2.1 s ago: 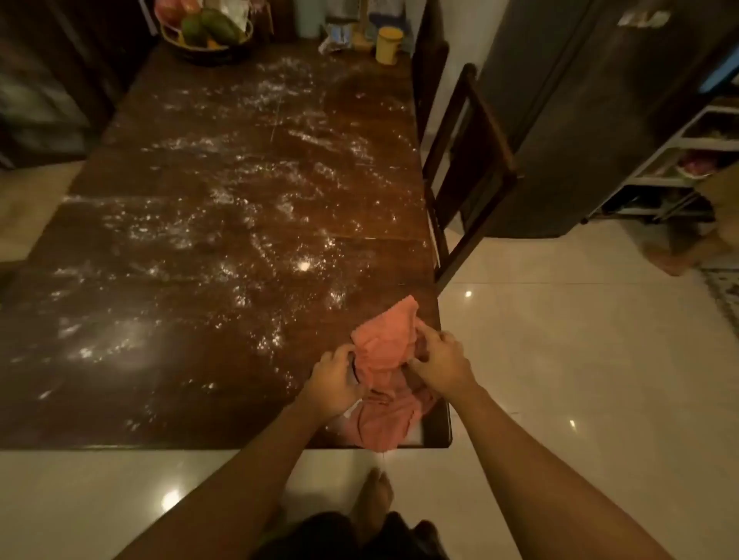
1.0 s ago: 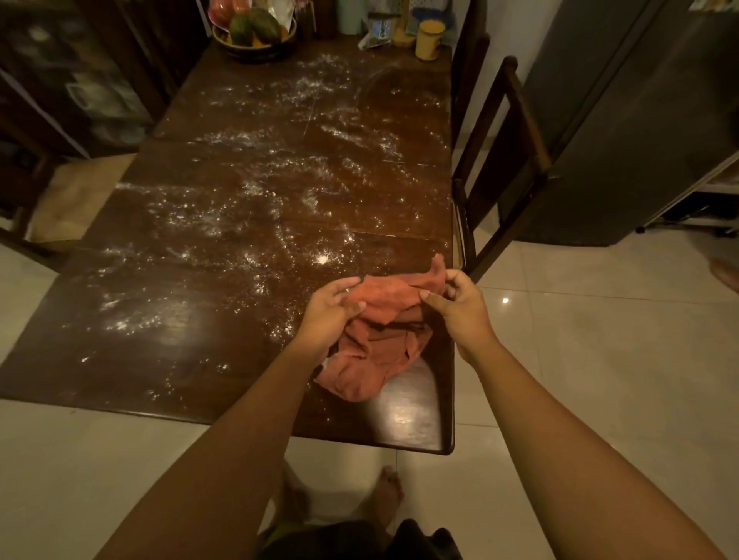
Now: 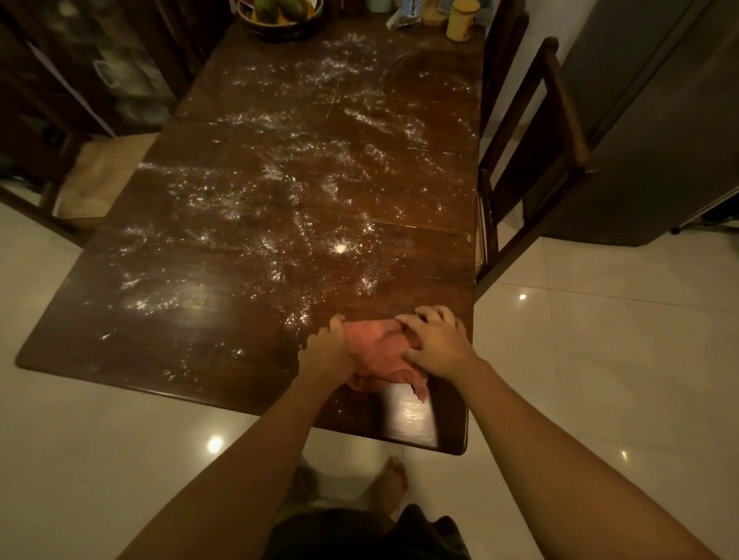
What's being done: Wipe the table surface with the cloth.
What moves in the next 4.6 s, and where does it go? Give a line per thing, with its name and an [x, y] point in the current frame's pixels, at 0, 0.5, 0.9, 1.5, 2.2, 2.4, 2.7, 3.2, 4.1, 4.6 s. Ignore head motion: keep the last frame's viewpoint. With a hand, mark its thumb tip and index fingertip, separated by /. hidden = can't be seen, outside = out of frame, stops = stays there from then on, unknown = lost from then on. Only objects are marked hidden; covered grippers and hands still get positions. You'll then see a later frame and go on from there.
orange-pink cloth: [380, 352] [376, 359] [401, 347] [403, 369] [385, 347] [331, 370] [334, 363] [303, 354] [304, 309] [311, 301]
left hand: [360, 358]/[341, 319] [357, 361]/[362, 329] [382, 345]/[392, 309] [377, 363]/[388, 336] [264, 371]/[256, 334] [264, 369]/[259, 341] [265, 371]/[261, 342] [257, 370]/[258, 334] [252, 372]/[247, 337] [251, 369]/[243, 333]
right hand: [400, 353]/[398, 317] [380, 337]/[383, 309] [405, 318]/[401, 309] [400, 385]/[403, 339] [381, 344]/[382, 320] [328, 378]/[323, 346] [334, 359]/[329, 335] [300, 352]/[302, 326] [301, 307]/[300, 285] [307, 297]/[309, 276]

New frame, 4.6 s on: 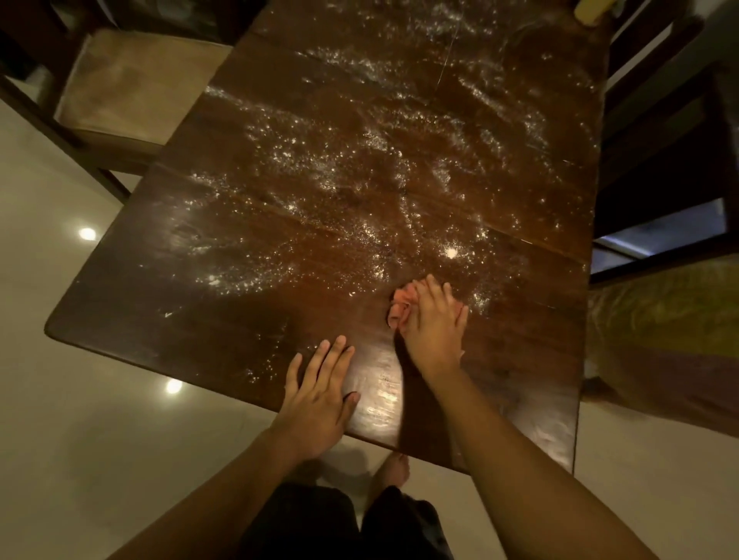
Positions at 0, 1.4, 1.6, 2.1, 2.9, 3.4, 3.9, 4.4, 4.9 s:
orange-pink cloth: [416, 309] [476, 293] [456, 266] [447, 284] [425, 335] [416, 319] [403, 312] [382, 330] [376, 322]
left hand: [356, 385]/[346, 341] [417, 372]/[395, 322] [417, 372]/[395, 321] [408, 371]/[392, 321] [412, 375]/[374, 314] [413, 376]/[374, 316] [411, 375]/[363, 317] [395, 379]/[340, 326] [397, 392]/[338, 326]
right hand: [414, 306]/[415, 279] [482, 291]/[466, 269] [456, 267]/[446, 244] [453, 284]/[437, 262] [437, 347]/[412, 327] [423, 331]/[400, 313] [406, 325]/[381, 309] [392, 349]/[361, 326] [379, 343]/[355, 320]

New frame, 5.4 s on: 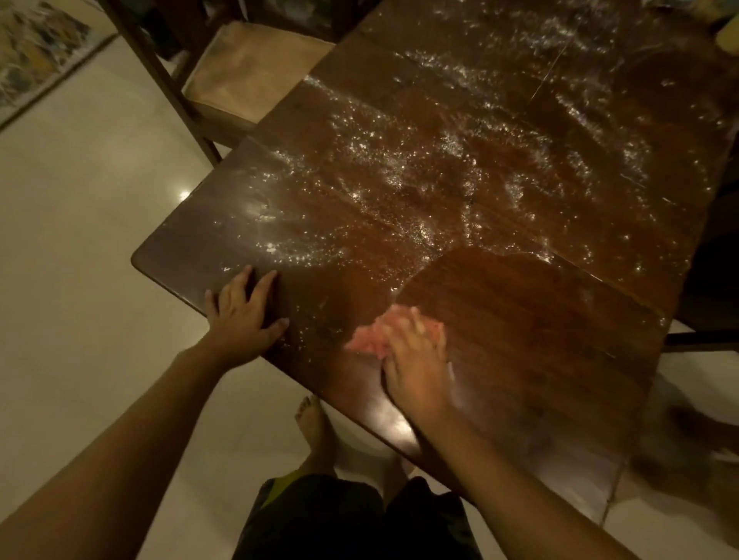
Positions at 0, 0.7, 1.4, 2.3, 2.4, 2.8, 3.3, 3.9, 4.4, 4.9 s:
orange-pink cloth: [397, 334] [319, 344] [286, 276] [249, 249] [225, 251] [224, 261] [208, 249] [176, 241] [222, 304] [294, 350]
left hand: [289, 317]/[272, 271] [237, 285]/[219, 242] [215, 285]/[216, 243] [197, 264]/[192, 223] [192, 266]/[189, 223] [191, 256]/[184, 222] [189, 267]/[184, 220] [142, 260]/[141, 227] [160, 255]/[154, 233] [218, 280]/[205, 247]
right hand: [391, 353]/[379, 322] [322, 357]/[300, 332] [288, 279]/[282, 250] [253, 251]/[246, 231] [223, 266]/[209, 245] [232, 268]/[212, 246] [197, 270]/[179, 248] [182, 258]/[151, 241] [233, 315]/[204, 319] [307, 362]/[273, 373]

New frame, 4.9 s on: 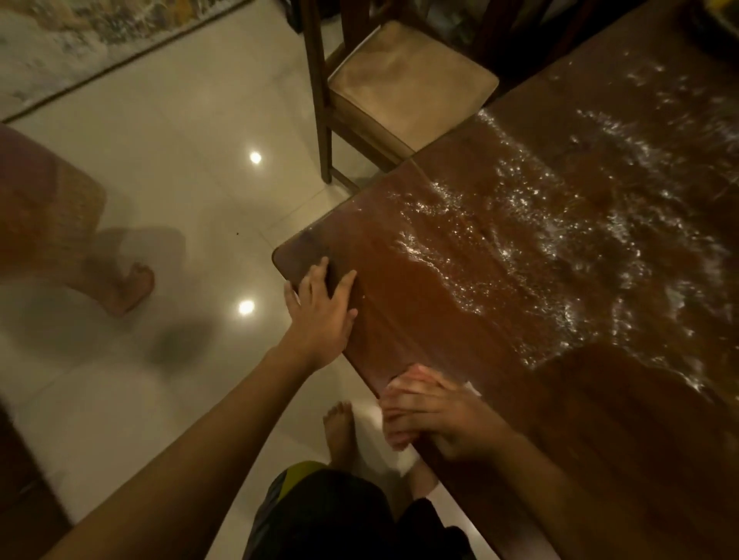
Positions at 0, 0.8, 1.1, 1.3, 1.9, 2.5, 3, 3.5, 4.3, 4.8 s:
orange-pink cloth: [412, 402] [489, 444] [471, 389] [427, 420] [449, 429] [455, 350] [448, 363] [445, 338] [544, 394] [578, 404]
left hand: [354, 303]/[349, 266] [445, 365]/[417, 313] [400, 349]/[413, 311] [400, 350]/[410, 311] [402, 348]/[408, 311] [402, 350]/[403, 309] [386, 349]/[394, 299] [369, 314]/[383, 282] [456, 353]/[463, 309] [474, 374]/[466, 317]
right hand: [422, 418]/[388, 420] [487, 473]/[457, 450] [469, 407]/[450, 375] [428, 456]/[396, 449] [459, 441]/[429, 443] [465, 367]/[445, 339] [450, 383]/[433, 350] [441, 362]/[426, 330] [540, 409]/[531, 377] [584, 427]/[571, 394]

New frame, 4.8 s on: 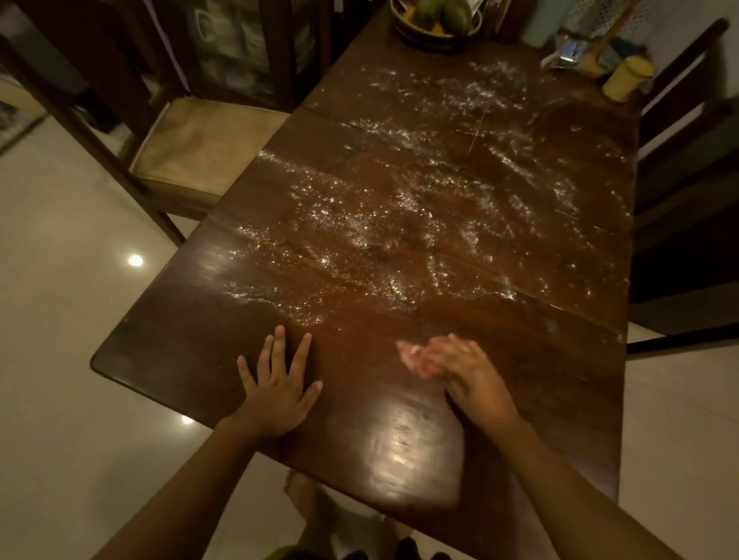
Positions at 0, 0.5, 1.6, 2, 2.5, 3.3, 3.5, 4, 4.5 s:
orange-pink cloth: [433, 357] [430, 342] [380, 344] [376, 319] [346, 303] [272, 344] [288, 310] [262, 274] [238, 259]
left hand: [323, 379]/[306, 332] [339, 380]/[312, 334] [337, 381]/[311, 334] [333, 386]/[312, 336] [227, 358]/[210, 312] [196, 352]/[184, 304] stops
right hand: [447, 373]/[423, 351] [447, 353]/[419, 342] [387, 351]/[366, 335] [352, 337]/[375, 293] [337, 304]/[343, 274] [269, 348]/[254, 320] [284, 308]/[280, 278] [258, 272]/[256, 241] [224, 260]/[223, 226]

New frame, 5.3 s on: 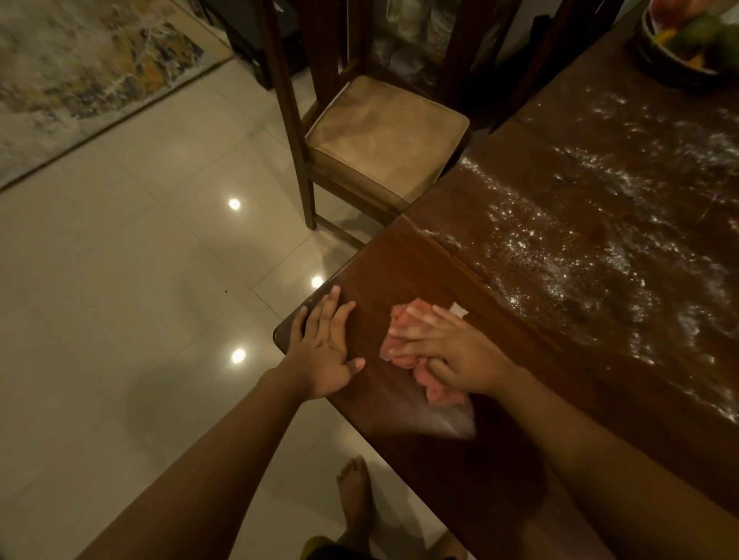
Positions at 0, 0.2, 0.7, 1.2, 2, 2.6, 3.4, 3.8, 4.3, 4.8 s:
orange-pink cloth: [420, 346] [413, 302] [391, 297] [397, 355] [441, 380] [446, 410] [550, 414] [465, 394] [454, 389] [453, 400]
left hand: [365, 355]/[350, 296] [366, 360]/[346, 291] [316, 342]/[305, 321] [312, 337]/[309, 318] [374, 357]/[348, 297] [407, 375]/[389, 319] [384, 366]/[368, 314] [375, 360]/[360, 314] stops
right hand: [430, 357]/[390, 344] [398, 308]/[383, 277] [377, 306]/[366, 272] [399, 370]/[364, 352] [440, 400]/[412, 370] [446, 432]/[412, 404] [544, 416]/[529, 376] [469, 407]/[437, 381] [458, 401]/[429, 389] [460, 416]/[424, 402]

